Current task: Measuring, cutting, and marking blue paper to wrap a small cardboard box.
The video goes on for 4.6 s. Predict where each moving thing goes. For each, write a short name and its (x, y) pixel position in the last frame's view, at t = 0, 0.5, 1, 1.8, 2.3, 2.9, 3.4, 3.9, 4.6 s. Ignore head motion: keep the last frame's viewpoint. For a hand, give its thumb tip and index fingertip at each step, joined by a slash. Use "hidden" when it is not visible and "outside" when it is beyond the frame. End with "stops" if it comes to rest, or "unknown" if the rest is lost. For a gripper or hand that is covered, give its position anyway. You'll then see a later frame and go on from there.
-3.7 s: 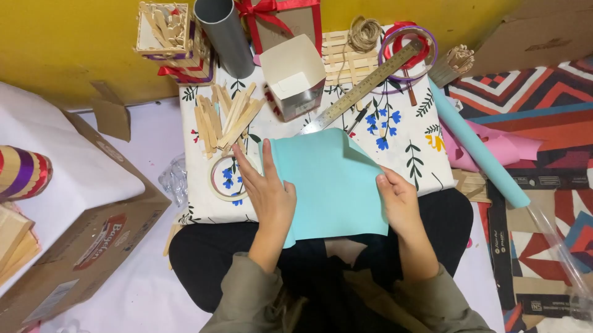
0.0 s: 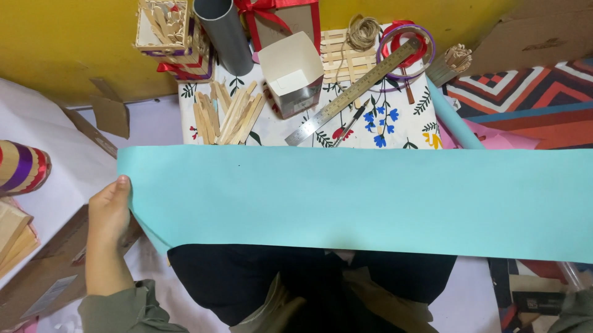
light blue paper strip: (357, 199) (388, 202) (389, 201) (274, 196) (273, 207) (275, 206) (256, 218) (261, 223) (309, 180)
small red and white cardboard box: (292, 79) (292, 79) (292, 79) (292, 79) (327, 62) (406, 114) (394, 142) (348, 109) (385, 138)
metal ruler: (354, 92) (354, 92) (354, 92) (354, 92) (354, 92) (354, 92) (354, 92) (350, 71) (340, 74)
left hand: (124, 180)/(130, 186) (225, 183)/(187, 161) (260, 185)/(221, 157) (261, 187)/(227, 155) (258, 195)/(234, 169) (259, 186)/(235, 167) (233, 209)/(225, 189) (238, 213)/(231, 192) (298, 165)/(264, 137)

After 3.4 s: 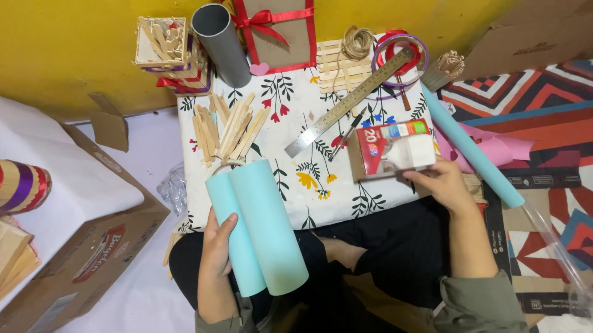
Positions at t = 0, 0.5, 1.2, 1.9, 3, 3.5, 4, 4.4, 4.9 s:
light blue paper strip: (257, 228) (262, 233) (309, 190) (303, 176) (286, 155) (281, 178) (330, 201) (325, 182) (349, 170)
small red and white cardboard box: (391, 150) (345, 119) (382, 146) (382, 146) (347, 180) (338, 192) (294, 179) (299, 180) (299, 180)
metal ruler: (350, 102) (348, 83) (337, 87) stops
left hand: (234, 219)/(226, 199) (239, 223)/(232, 203) (298, 175)/(264, 148) (289, 198)/(310, 178) (299, 165)/(311, 162) (273, 214)/(271, 170) (269, 215)/(263, 174) (270, 208)/(265, 169) (276, 206)/(271, 160)
right hand: (408, 178)/(411, 169) (361, 146)/(361, 141) (431, 159)/(447, 140) (325, 217)/(335, 204) (382, 126)/(375, 137) (331, 161)/(344, 161) (292, 160)/(296, 133) (335, 241)/(329, 188) (415, 180)/(431, 165)

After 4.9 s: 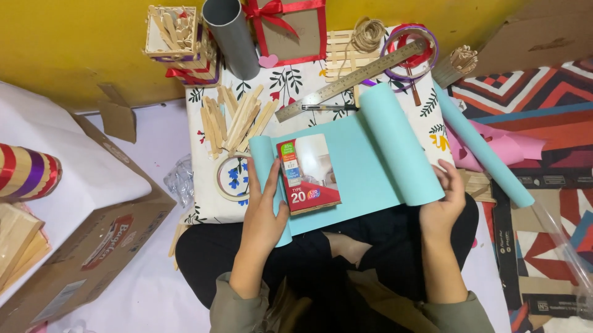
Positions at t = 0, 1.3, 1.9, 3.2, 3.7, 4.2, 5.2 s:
light blue paper strip: (357, 165) (370, 147) (342, 153) (368, 154) (362, 151) (357, 152) (353, 152)
small red and white cardboard box: (309, 174) (331, 161) (304, 185) (329, 176) (324, 171) stops
left hand: (282, 201)/(278, 154) (279, 192)/(277, 165) (265, 190)/(260, 156) (287, 181)/(282, 160) (295, 187)/(287, 163) (328, 215)/(303, 168) (320, 219)/(302, 181)
right hand: (424, 176)/(442, 161) (364, 175)/(352, 156) (345, 191)/(327, 164) (338, 221)/(345, 155) (332, 214)/(348, 154) (333, 214)/(358, 151) (330, 216)/(355, 157)

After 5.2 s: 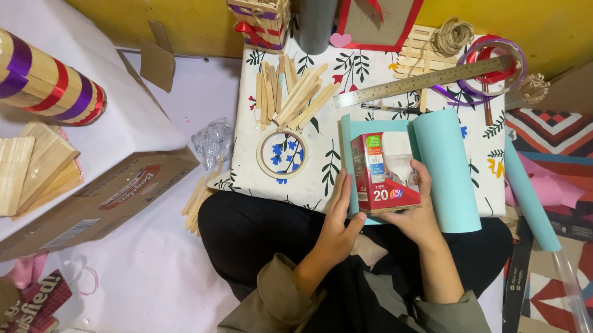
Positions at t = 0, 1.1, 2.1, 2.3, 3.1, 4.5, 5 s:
light blue paper strip: (419, 155) (423, 159) (412, 178) (408, 175) (409, 164) (415, 165) (456, 191)
small red and white cardboard box: (385, 171) (380, 170) (363, 149) (372, 146) (382, 157) (427, 173) hidden
left hand: (364, 216)/(353, 172) (382, 179)/(338, 139) (367, 164)/(344, 102) (374, 168)/(365, 111) (361, 154)/(358, 126) (418, 186)/(409, 127) (441, 203)/(453, 155)
right hand: (367, 214)/(411, 161) (385, 221)/(423, 158) (450, 222)/(495, 181) (427, 220)/(457, 174) (388, 189)/(402, 159) (422, 212)/(433, 182) (472, 229)/(494, 201)

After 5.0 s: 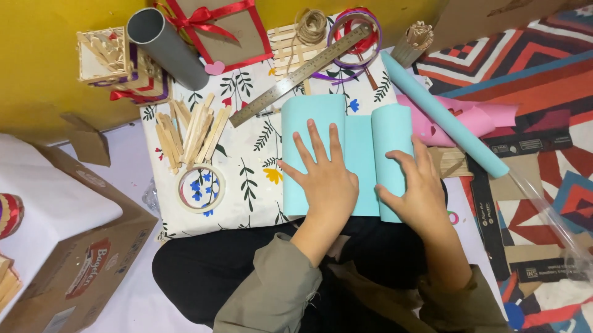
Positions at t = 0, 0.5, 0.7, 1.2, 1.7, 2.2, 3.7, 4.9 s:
light blue paper strip: (350, 157) (345, 155) (344, 153) (361, 160) (378, 160) (377, 150) (287, 151) (300, 155)
left hand: (342, 172)/(332, 126) (347, 175)/(317, 127) (349, 176)/(320, 127) (350, 175)/(321, 127) (351, 177)/(324, 125) (352, 179)/(325, 126) (284, 218)/(271, 181) (313, 220)/(317, 218)
right hand: (377, 186)/(385, 153) (362, 182)/(357, 166) (354, 178)/(346, 164) (400, 179)/(400, 146) (439, 180)/(472, 130) (453, 172)/(437, 118) (322, 152)/(321, 115) (334, 111)/(336, 87)

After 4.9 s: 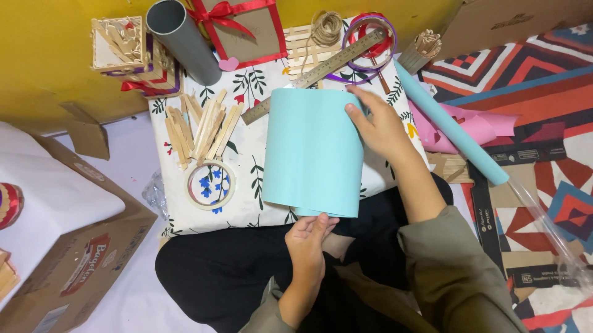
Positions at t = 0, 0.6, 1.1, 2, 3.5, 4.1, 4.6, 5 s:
light blue paper strip: (313, 153) (316, 147) (312, 143) (320, 143) (350, 181) (344, 179) stops
left hand: (324, 218)/(327, 217) (287, 193)/(276, 177) (247, 161)/(253, 153) (246, 159)/(253, 159) (274, 191)/(262, 175) (300, 178)/(265, 168) (302, 170)/(232, 142) (297, 165)/(231, 141)
right hand: (351, 110)/(352, 87) (359, 139)/(369, 133) (380, 123)/(373, 117) (388, 154)/(394, 148) (429, 180)/(433, 183) (427, 189)/(431, 196) (425, 191)/(426, 194) (428, 192)/(430, 200)

